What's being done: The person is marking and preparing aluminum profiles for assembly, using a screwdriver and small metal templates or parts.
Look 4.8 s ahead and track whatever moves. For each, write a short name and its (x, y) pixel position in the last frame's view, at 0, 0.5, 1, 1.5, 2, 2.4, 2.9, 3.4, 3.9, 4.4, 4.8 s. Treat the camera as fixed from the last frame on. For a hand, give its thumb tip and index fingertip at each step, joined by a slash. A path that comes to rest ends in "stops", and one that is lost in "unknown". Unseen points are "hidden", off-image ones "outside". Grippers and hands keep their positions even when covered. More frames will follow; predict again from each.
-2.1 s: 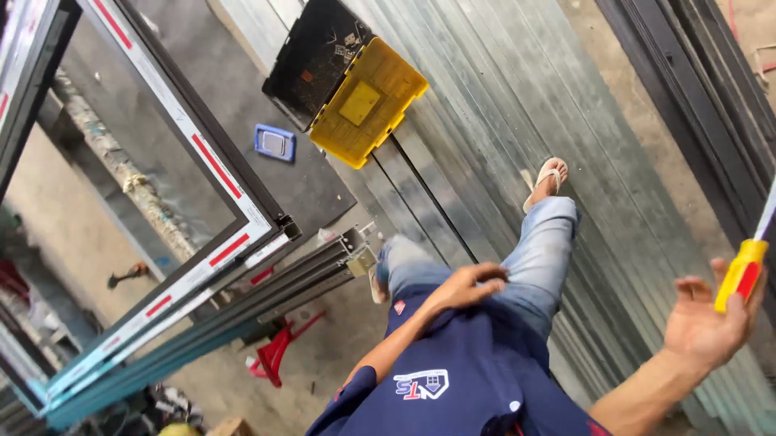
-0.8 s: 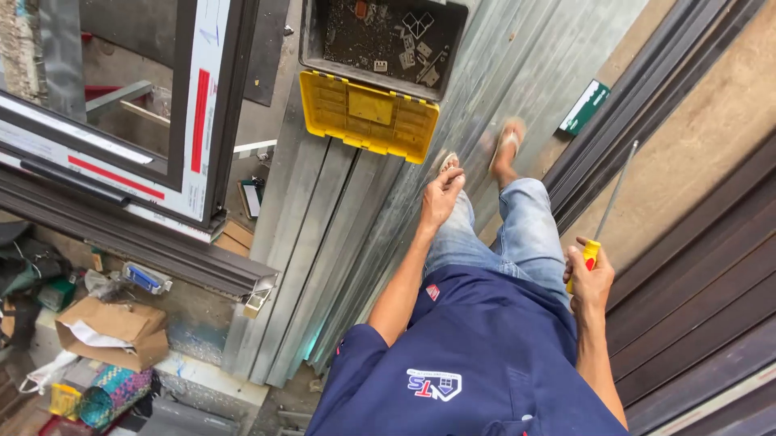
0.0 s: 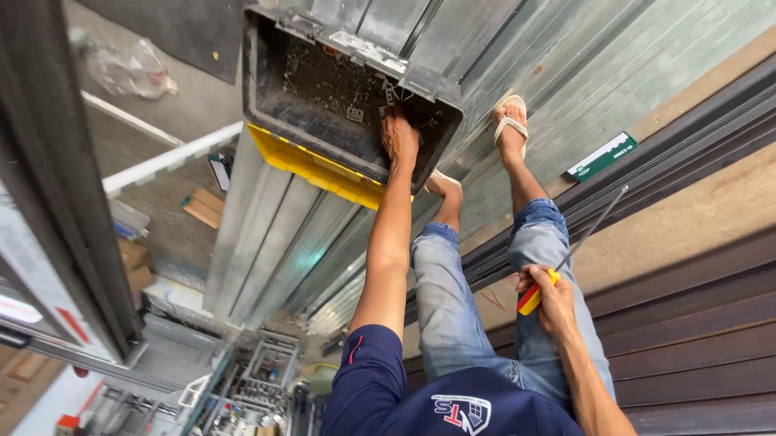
yellow and red long screwdriver: (553, 275) (504, 181) (475, 157) (491, 168) (488, 154) (445, 144) (443, 148) (591, 236) (613, 255) (682, 330) outside
small orange plastic piece: (330, 51) (330, 51) (330, 51) (330, 51) (330, 51) (330, 51) (330, 51) (293, 153) (193, 426) (251, 435) outside
small metal plate with holes: hidden (380, 116) (380, 116) (406, 114) (411, 131) (410, 150) (422, 166) (556, 256) hidden hidden hidden
small metal plate with holes: hidden hidden (451, 165) (467, 175) (467, 157) hidden hidden hidden hidden hidden hidden
left hand: (408, 127)/(401, 115) (412, 126)/(406, 123) (428, 145)/(435, 142) (411, 125)/(390, 118) (402, 133)/(401, 125) (399, 155)/(402, 154) (359, 96)/(375, 106) (392, 138)/(372, 128) (240, 313)/(246, 293) (262, 325)/(307, 318) (334, 327)/(341, 321)
right hand: (533, 267)/(525, 267) (481, 176)/(481, 171) (454, 171)/(450, 159) (468, 177)/(468, 171) (464, 163)/(466, 155) (424, 155)/(428, 146) (423, 163)/(427, 157) (559, 240)/(565, 242) (580, 260)/(582, 259) (613, 311)/(641, 330) (716, 281)/(716, 263)

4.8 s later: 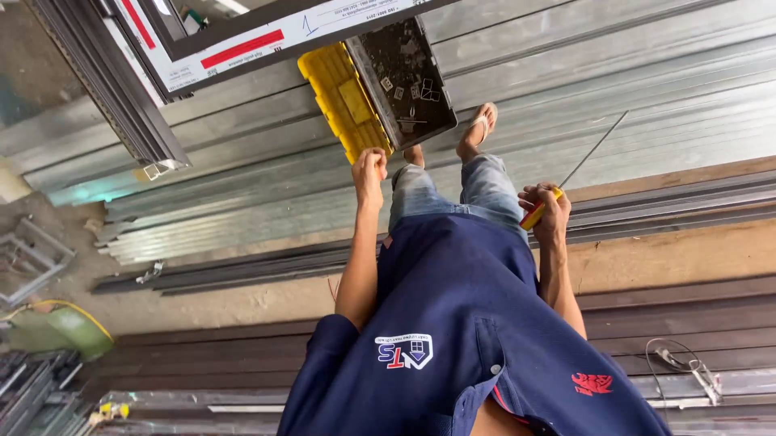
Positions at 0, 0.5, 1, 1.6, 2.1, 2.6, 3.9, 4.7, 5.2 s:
yellow and red long screwdriver: (558, 190) (566, 160) (499, 206) (464, 211) (420, 222) (303, 260) (443, 258) (429, 202) (446, 142)
small orange plastic piece: (386, 173) (376, 210) (368, 240) (344, 268) (359, 264) (248, 297) hidden hidden hidden
left hand: (380, 153)/(384, 153) (398, 179)/(411, 189) (365, 228)/(364, 221) (349, 261)/(344, 253) (356, 257)/(353, 248) (248, 285)/(251, 285) unknown
right hand: (539, 188)/(540, 185) (550, 160)/(549, 162) (483, 205)/(485, 209) (448, 214)/(451, 213) (407, 229)/(414, 230) (298, 267)/(306, 273) (432, 250)/(430, 258) (418, 198)/(416, 196) (434, 139)/(434, 134)

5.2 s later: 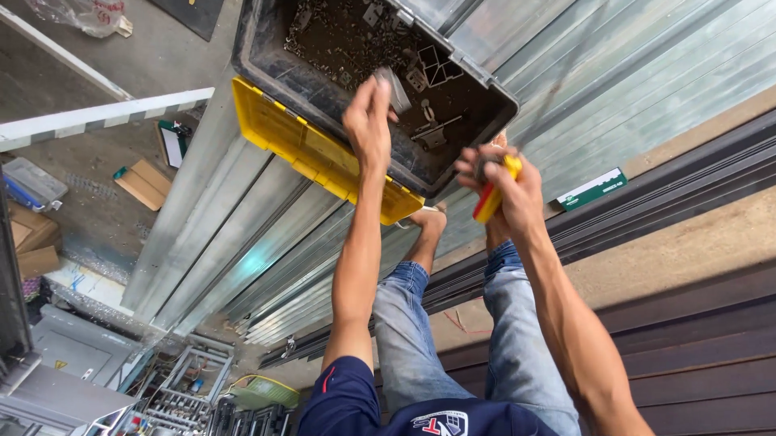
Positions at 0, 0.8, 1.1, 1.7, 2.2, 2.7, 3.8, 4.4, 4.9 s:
yellow and red long screwdriver: (514, 161) (480, 130) (488, 130) (484, 134) (483, 132) (482, 134) (486, 127) (481, 130) (477, 134)
small metal plate with holes: hidden hidden hidden hidden hidden hidden (409, 92) (472, 170) (469, 174)
small metal plate with holes: (393, 91) hidden hidden hidden hidden hidden (471, 169) hidden hidden
left hand: (383, 86)/(382, 75) (312, 45)/(304, 27) (335, 59)/(335, 50) (358, 53)/(355, 35) (367, 35)/(360, 7) (364, 77)/(360, 69) (406, 91)/(401, 88) (344, 18)/(346, 6) (373, 73)/(376, 67)
right hand: (486, 169)/(483, 155) (455, 133)/(458, 141) (462, 133)/(464, 141) (456, 140)/(460, 148) (456, 138)/(459, 147) (456, 137)/(456, 144) (470, 125)/(457, 134) (453, 141)/(455, 147) (449, 143)/(452, 149)

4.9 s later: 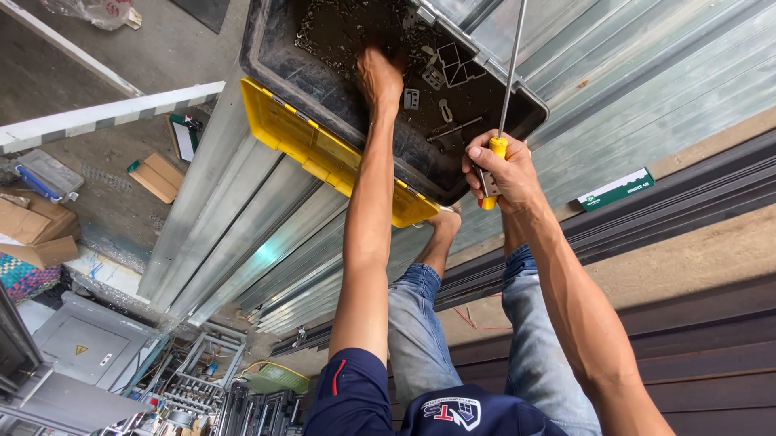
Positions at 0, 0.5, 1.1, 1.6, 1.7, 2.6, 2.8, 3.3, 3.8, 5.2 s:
yellow and red long screwdriver: (500, 139) (501, 140) (499, 143) (538, 223) (536, 237) (352, 422) (332, 422) (325, 427) (349, 421) outside
small metal plate with holes: (489, 183) (491, 182) (489, 188) (519, 272) (516, 288) outside outside outside outside outside
small metal plate with holes: hidden hidden hidden hidden hidden (324, 426) (309, 428) (306, 430) (329, 423) outside
left hand: (387, 66)/(389, 59) (357, 53)/(349, 49) (388, 62)/(397, 45) (399, 118)/(400, 113) (396, 149)/(401, 148) outside/(295, 421) outside/(263, 414) outside/(213, 428) outside/(196, 434) outside
right hand: (468, 149)/(471, 154) (471, 149)/(474, 154) (470, 153)/(473, 159) (513, 225)/(509, 228) (510, 237)/(506, 238) (336, 421)/(341, 419) (322, 421)/(324, 418) (319, 425)/(321, 421) (342, 417)/(345, 417) outside

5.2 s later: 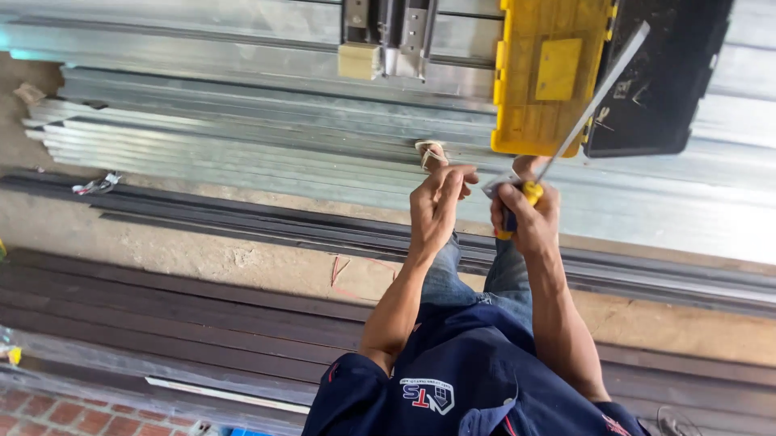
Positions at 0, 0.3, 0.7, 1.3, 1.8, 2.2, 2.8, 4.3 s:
yellow and red long screwdriver: (536, 185) (516, 174) (524, 184) (530, 184) (530, 185) (530, 186) (533, 179) (541, 168)
small metal plate with holes: (497, 187) (455, 154) (411, 62) (410, 68) (411, 59) (415, 32) hidden hidden
small metal plate with holes: hidden hidden hidden hidden hidden hidden (505, 209) (413, 96)
left hand: (460, 171)/(472, 169) (449, 162)/(453, 160) (406, 77)/(410, 83) (406, 81)/(407, 89) (411, 72)/(413, 77) (415, 93)/(420, 85) (453, 95)/(442, 58) (399, 99)/(391, 89)
right hand: (505, 186)/(502, 196) (483, 174)/(478, 181) (495, 185)/(490, 190) (502, 186)/(498, 190) (503, 186)/(502, 190) (503, 187)/(504, 195) (512, 175)/(503, 180) (525, 164)/(512, 159)

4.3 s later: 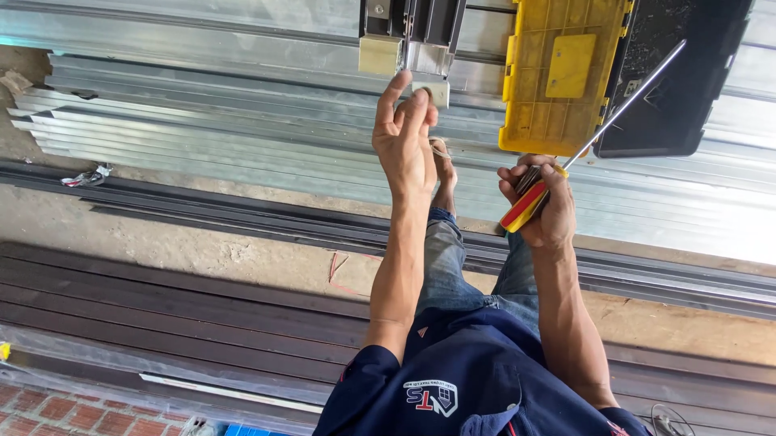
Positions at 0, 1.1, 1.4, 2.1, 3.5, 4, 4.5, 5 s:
small metal plate with holes: (430, 93) (432, 52) (436, 44) (442, 9) outside stops
small metal plate with holes: (527, 180) (539, 182) (530, 186) (532, 188) (487, 177) (431, 81) (427, 68) (429, 51)
left hand: (420, 97)/(411, 86) (422, 71)/(417, 74) (426, 78)/(426, 69) (439, 29)/(460, 69) (478, 176)/(478, 173) (438, 98)/(415, 76) (414, 78)/(419, 79) (422, 70)/(424, 75)

